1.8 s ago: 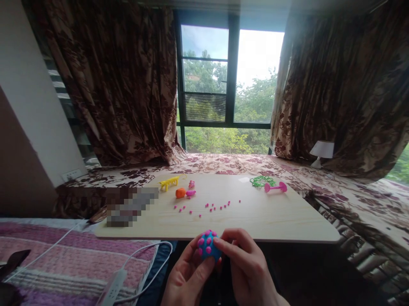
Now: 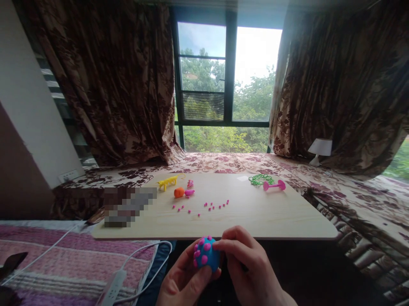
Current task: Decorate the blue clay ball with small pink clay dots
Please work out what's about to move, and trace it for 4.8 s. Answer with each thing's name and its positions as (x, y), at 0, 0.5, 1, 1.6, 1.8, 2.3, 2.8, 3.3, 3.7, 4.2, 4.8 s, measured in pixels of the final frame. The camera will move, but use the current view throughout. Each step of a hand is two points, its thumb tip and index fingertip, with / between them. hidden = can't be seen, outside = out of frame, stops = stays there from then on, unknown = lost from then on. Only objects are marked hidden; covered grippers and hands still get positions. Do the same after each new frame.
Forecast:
blue clay ball: (206, 254) (206, 250) (206, 250) (207, 251) (206, 251) (204, 247) (203, 243) (198, 241) (198, 242) (199, 233) (192, 208)
pink clay dot: (228, 201) (228, 201) (228, 201) (218, 243) (212, 244) hidden hidden hidden hidden hidden hidden
pink clay dot: (227, 203) (227, 203) (227, 203) (227, 203) (227, 203) (227, 203) (227, 203) (227, 204) (204, 238) hidden hidden
right hand: (229, 257)/(212, 248) (236, 216)/(225, 206) (227, 197)/(227, 195) (222, 249)/(220, 248) (218, 249)/(214, 251) (227, 255)/(208, 236) (234, 202)/(229, 199) (227, 200)/(227, 202) (210, 242)/(206, 243) (212, 239)/(200, 232) (229, 200)/(224, 199)

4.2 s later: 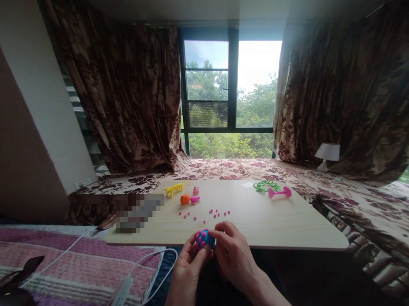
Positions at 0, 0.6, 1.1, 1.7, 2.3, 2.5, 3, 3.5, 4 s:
blue clay ball: (205, 240) (198, 215) (208, 222) (213, 233) (210, 235) (204, 234) (200, 235) (204, 235) (204, 238)
pink clay dot: (229, 212) (229, 212) (232, 210) (220, 226) hidden hidden hidden hidden hidden
pink clay dot: (225, 214) (225, 214) (225, 214) (225, 214) (225, 214) (225, 214) (224, 213) (213, 226) (207, 233)
left hand: (210, 244)/(201, 233) (203, 218)/(194, 208) (211, 224)/(203, 213) (217, 236)/(211, 222) (214, 238)/(209, 225) (210, 237)/(201, 222) (204, 238)/(195, 224) (204, 236)/(199, 225) (205, 239)/(200, 227)
right hand: (217, 246)/(206, 239) (234, 207)/(229, 206) (231, 209)/(229, 210) (223, 229)/(218, 228) (227, 239)/(210, 229) (225, 234)/(212, 221) (226, 212)/(223, 214) (216, 227)/(213, 226) (217, 238)/(203, 233)

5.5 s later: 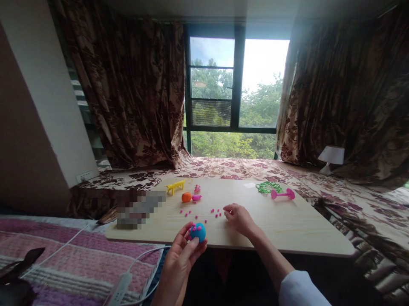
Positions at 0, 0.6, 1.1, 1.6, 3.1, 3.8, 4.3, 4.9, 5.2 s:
blue clay ball: (198, 233) (204, 236) (205, 238) (205, 235) (207, 238) (192, 237) (196, 236) (197, 240) (193, 236)
pink clay dot: (220, 214) (217, 226) (213, 231) hidden hidden hidden hidden hidden hidden
pink clay dot: (218, 210) (218, 210) (218, 210) (218, 210) (208, 233) hidden hidden hidden hidden
pink clay dot: (216, 216) (216, 216) (216, 216) (216, 216) (216, 216) (215, 215) (212, 226) (200, 239) hidden
left hand: (201, 236)/(195, 222) (208, 240)/(197, 222) (211, 242)/(203, 226) (211, 238)/(203, 223) (205, 242)/(203, 229) (199, 242)/(187, 227) (197, 242)/(192, 228) (202, 243)/(196, 231) (194, 240)/(191, 228)
right hand: (227, 211)/(223, 210) (221, 227)/(217, 225) (223, 242)/(208, 233) (228, 228)/(215, 217) (218, 241)/(206, 235) (218, 214)/(215, 214) (214, 227)/(210, 226) (210, 247)/(197, 245) (219, 220)/(208, 216)

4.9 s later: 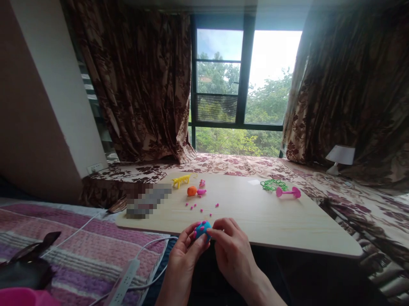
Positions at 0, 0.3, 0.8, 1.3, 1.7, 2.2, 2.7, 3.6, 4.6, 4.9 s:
blue clay ball: (203, 231) (200, 228) (198, 229) (202, 232) (207, 232) (210, 236) (209, 234) (206, 229) (214, 234) (213, 235)
pink clay dot: (216, 206) (216, 206) (217, 203) (228, 209) (223, 215) (216, 229) hidden hidden hidden hidden
pink clay dot: (218, 205) (218, 205) (217, 203) (229, 209) (229, 207) (229, 207) (229, 207) (228, 206) (220, 224) hidden
left hand: (208, 234)/(202, 223) (201, 232)/(198, 220) (193, 230)/(196, 222) (196, 233)/(199, 223) (202, 234)/(204, 222) (212, 237)/(208, 222) (211, 237)/(207, 222) (204, 235)/(202, 223) (213, 237)/(210, 223) (215, 238)/(210, 224)
right hand: (216, 238)/(203, 236) (225, 214)/(214, 210) (217, 204)/(218, 201) (232, 209)/(228, 211) (230, 213)/(225, 212) (221, 232)/(215, 233) (224, 236)/(210, 230) (230, 207)/(228, 208) (227, 229)/(218, 228) (228, 236)/(215, 225)

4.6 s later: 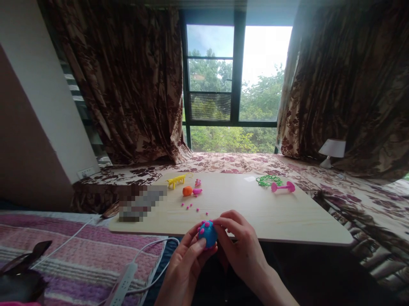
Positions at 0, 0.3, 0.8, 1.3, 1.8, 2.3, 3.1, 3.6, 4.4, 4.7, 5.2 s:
blue clay ball: (208, 234) (207, 235) (202, 232) (192, 230) (203, 232) (206, 236) (207, 237) (206, 236) (171, 233) (176, 236) (199, 238)
pink clay dot: (206, 213) (206, 213) (206, 213) (206, 211) (218, 220) (217, 230) (211, 228) hidden hidden hidden hidden
pink clay dot: (197, 210) (197, 210) (197, 210) (197, 210) (197, 210) (197, 210) (197, 210) (197, 210) (197, 211) (196, 212) (208, 230)
left hand: (207, 236)/(204, 222) (209, 238)/(204, 223) (202, 236)/(197, 223) (192, 234)/(187, 224) (203, 237)/(196, 224) (207, 239)/(202, 225) (209, 240)/(203, 226) (208, 240)/(200, 226) (170, 237)/(171, 228) (177, 237)/(181, 229) (195, 241)/(194, 226)
right hand: (220, 228)/(212, 227) (222, 234)/(208, 225) (225, 216)/(214, 211) (208, 212)/(205, 211) (221, 220)/(216, 220) (221, 229)/(219, 234) (217, 233)/(210, 234) (220, 239)/(204, 230) (198, 210)/(196, 208) (200, 212)/(196, 214) (211, 231)/(207, 233)

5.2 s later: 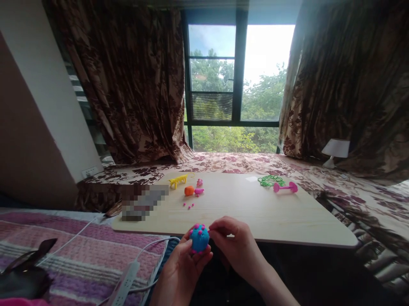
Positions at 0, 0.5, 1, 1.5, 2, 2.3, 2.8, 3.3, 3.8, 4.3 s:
blue clay ball: (200, 238) (199, 238) (201, 238) (179, 230) (149, 231) (161, 230) (194, 235) (194, 236) (192, 237) (179, 234)
pink clay dot: (192, 205) (192, 205) (192, 205) (192, 205) (189, 206) (192, 204) (201, 230) (196, 231) hidden hidden
left hand: (196, 241)/(195, 226) (197, 240)/(195, 227) (197, 241)/(197, 229) (180, 232)/(176, 223) (160, 231)/(141, 222) (167, 232)/(153, 222) (195, 240)/(189, 223) (195, 238)/(191, 224) (195, 237)/(190, 223) (182, 238)/(177, 226)
right hand: (213, 232)/(209, 233) (212, 232)/(204, 234) (215, 235)/(204, 234) (210, 214)/(200, 208) (189, 207)/(190, 202) (190, 202)/(191, 200) (206, 232)/(201, 234) (203, 233)/(195, 236) (209, 235)/(192, 230) (207, 214)/(195, 206)

